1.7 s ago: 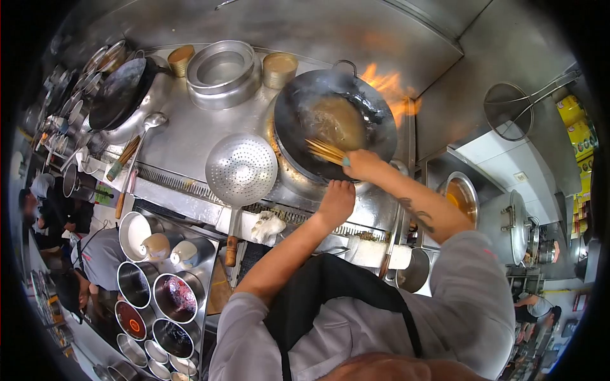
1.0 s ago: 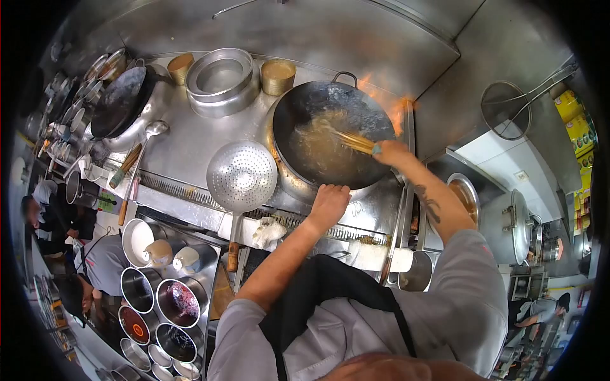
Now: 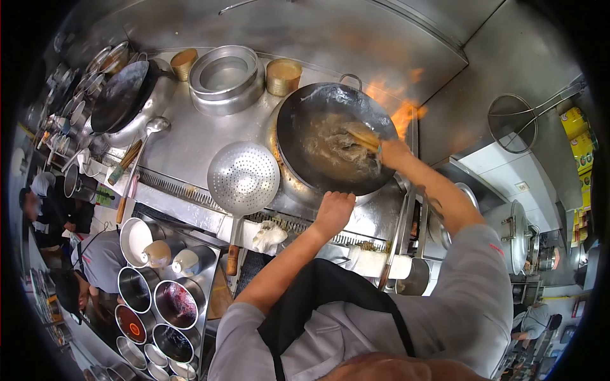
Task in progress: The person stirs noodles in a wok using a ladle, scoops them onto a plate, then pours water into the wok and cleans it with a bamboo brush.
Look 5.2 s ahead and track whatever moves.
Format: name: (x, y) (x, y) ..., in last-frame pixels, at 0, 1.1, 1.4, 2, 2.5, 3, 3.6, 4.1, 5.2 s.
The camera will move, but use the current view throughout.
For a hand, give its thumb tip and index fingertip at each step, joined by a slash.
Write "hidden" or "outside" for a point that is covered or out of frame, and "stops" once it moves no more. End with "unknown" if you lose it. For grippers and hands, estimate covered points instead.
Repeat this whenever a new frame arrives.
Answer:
bamboo wok brush: (368, 140) (354, 149) (343, 157) (379, 127) (356, 157) (378, 132) (324, 135) (353, 147) (355, 133)
right hand: (376, 153)/(379, 145) (360, 154)/(365, 148) (355, 167)/(360, 164) (385, 142)/(388, 136) (364, 161)/(368, 156) (383, 151)/(388, 146) (339, 147)/(342, 145) (361, 153)/(366, 149) (364, 142)/(368, 137)

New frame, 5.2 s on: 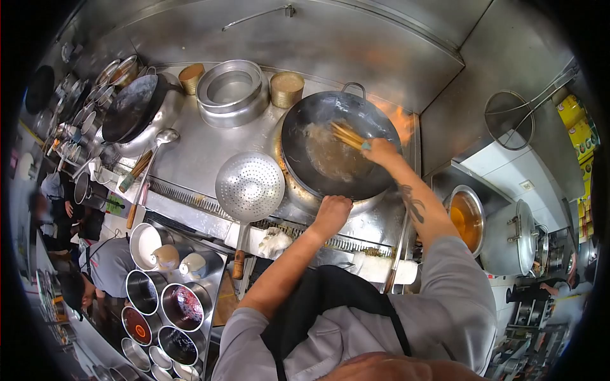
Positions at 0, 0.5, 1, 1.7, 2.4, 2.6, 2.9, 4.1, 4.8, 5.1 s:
bamboo wok brush: (356, 140) (336, 169) (379, 161) (319, 147) (377, 139) (374, 153) (327, 140) (329, 123) (380, 170) (387, 154)
left hand: (351, 206)/(348, 209) (350, 213)/(351, 205) (305, 248)/(304, 240) (285, 273)/(284, 268) (348, 211)/(350, 207) (345, 210)/(348, 208) (346, 211)/(347, 208) (281, 276)/(277, 269) (281, 266)/(279, 262) (270, 268)/(267, 264)
right hand: (364, 149)/(368, 143) (346, 176)/(350, 171) (384, 173)/(388, 168) (331, 161)/(333, 159) (383, 158)/(389, 154) (383, 160)/(388, 154) (343, 149)/(347, 146) (337, 143)/(339, 141) (388, 181)/(391, 178) (393, 165)/(397, 159)

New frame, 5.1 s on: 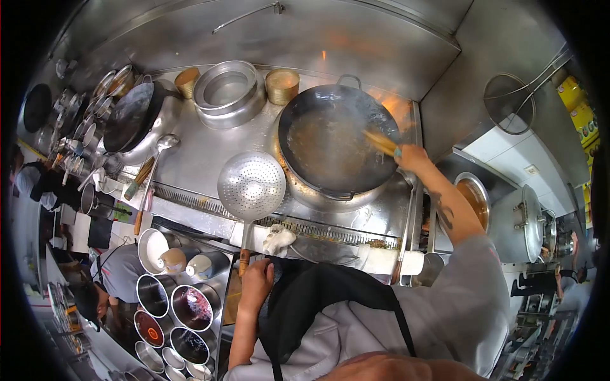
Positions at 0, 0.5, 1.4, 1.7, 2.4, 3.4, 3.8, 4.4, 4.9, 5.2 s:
black two-handled wok: (339, 139) (339, 139) (339, 139) (339, 139) (337, 149) (352, 147) (359, 142) (385, 140) (334, 163) (339, 145)
bamboo wok brush: (386, 145) (347, 175) (397, 230) (391, 242) (438, 229) (367, 185) (358, 157) (394, 151) (426, 206) (393, 221)
white cloth: (278, 239) (282, 237) (289, 223) (329, 205) (304, 206) (329, 188) (344, 175) (389, 175) (286, 204) (317, 201)
left hand: (273, 266)/(270, 262) (284, 256)/(272, 232) (288, 210)/(297, 212) (319, 187)/(335, 195) (317, 206)/(315, 204) (348, 187)/(341, 187) (364, 174)/(355, 174) (402, 189)/(385, 167) (306, 200)/(300, 195) (328, 197)/(329, 196)
right hand: (393, 155)/(396, 149) (358, 186)/(359, 182) (402, 235)/(394, 240) (399, 243)/(390, 247) (441, 242)/(430, 242) (379, 212)/(374, 201) (366, 182)/(363, 176) (398, 184)/(396, 176) (420, 227)/(429, 214) (392, 242)/(399, 234)

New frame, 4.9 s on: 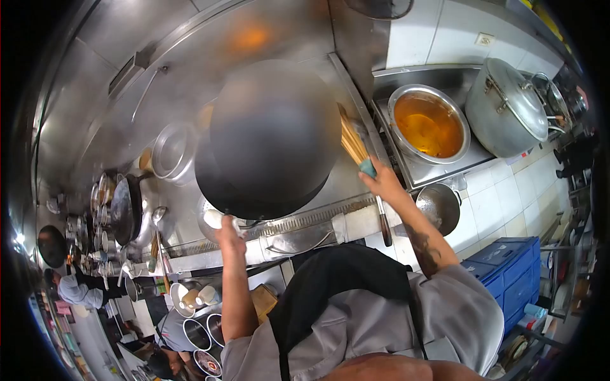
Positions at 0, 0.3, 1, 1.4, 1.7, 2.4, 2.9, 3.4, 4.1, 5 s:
black two-handled wok: (264, 162) (263, 143) (264, 137) stops
bamboo wok brush: (358, 150) (349, 180) (346, 192) (346, 192) (346, 192) (346, 192) (346, 192) (346, 192) (346, 192) (309, 142)
white cloth: (221, 222) (254, 204) (261, 194) (246, 237) (228, 263) (228, 260) (246, 252) (254, 249) (252, 243) (250, 248)
long steel ladle with wooden handle: (376, 193) (376, 193) (345, 130) (183, 143) (174, 154) (158, 163) (228, 153) (311, 109) (367, 171) (336, 189)
left hand: (231, 211)/(230, 208) (258, 196)/(262, 194) (263, 186)/(264, 187) (249, 237)/(245, 228) (233, 269)/(222, 257) (234, 268)/(222, 255) (252, 257)/(244, 243) (252, 249)/(256, 239) (243, 237)/(257, 233) (240, 243)/(250, 240)
right hand: (362, 176)/(369, 156) (358, 201)/(364, 189) (368, 176)/(369, 170) (205, 155)/(207, 154) (183, 161)/(188, 160) (170, 153)/(167, 161) (248, 150)/(246, 154) (333, 159)/(335, 136) (365, 204)/(374, 187) (332, 168)/(336, 158)

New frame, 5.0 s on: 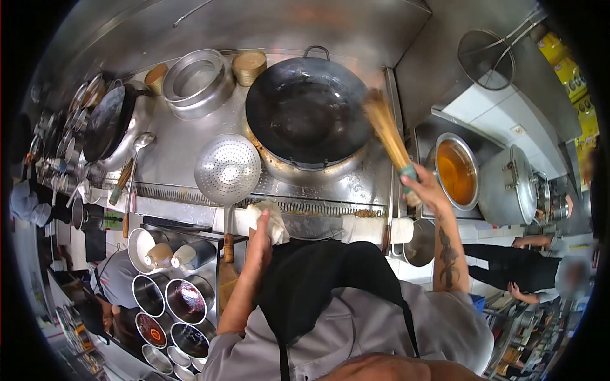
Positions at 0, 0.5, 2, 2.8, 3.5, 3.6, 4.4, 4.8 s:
bamboo wok brush: (393, 145) (283, 103) (309, 79) (355, 93) (309, 145) (347, 126) (317, 127) (308, 139)
white cloth: (269, 221) (235, 248) (232, 245) (231, 241) (233, 249) (231, 248) (237, 247) (233, 251)
left hand: (262, 212)/(269, 211) (233, 242)/(233, 237) (228, 242)/(229, 234) (229, 236)/(230, 228) (227, 243)/(228, 235) (225, 242)/(227, 235) (234, 241)/(235, 234) (229, 245)/(230, 237)
right hand: (401, 177)/(400, 169) (301, 118)/(302, 115) (323, 96)/(326, 92) (364, 112)/(365, 108) (329, 149)/(329, 142) (361, 133)/(362, 126) (328, 131)/(330, 125) (326, 145)/(327, 141)

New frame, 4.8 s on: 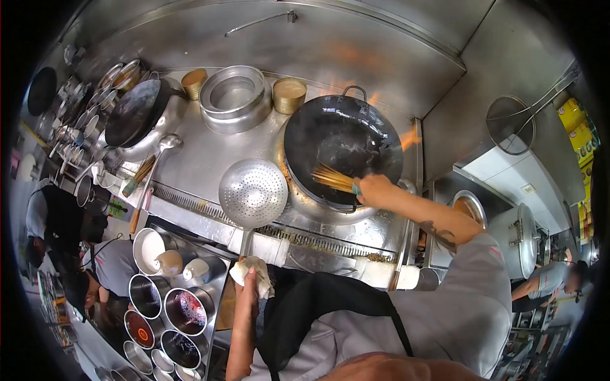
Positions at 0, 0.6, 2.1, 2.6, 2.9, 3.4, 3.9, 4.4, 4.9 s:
bamboo wok brush: (343, 182) (335, 125) (334, 130) (320, 155) (385, 149) (325, 141) (328, 162) (375, 173) (350, 126)
white cloth: (253, 275) (252, 279) (248, 284) (253, 286) (252, 282) (259, 287) (254, 288) stops
left hand: (251, 269)/(250, 261) (249, 274)/(249, 266) (245, 281)/(247, 273) (249, 281)/(250, 269) (249, 278)/(251, 268) (257, 284)/(258, 273) (252, 283)/(252, 272) (251, 286)/(251, 276) (252, 285)/(253, 277)
right hand: (359, 191)/(360, 187) (339, 146)/(342, 143) (339, 153)/(343, 139) (336, 170)/(337, 162) (390, 170)/(392, 159) (339, 161)/(340, 150) (338, 176)/(338, 165) (380, 185)/(380, 176) (359, 150)/(362, 140)

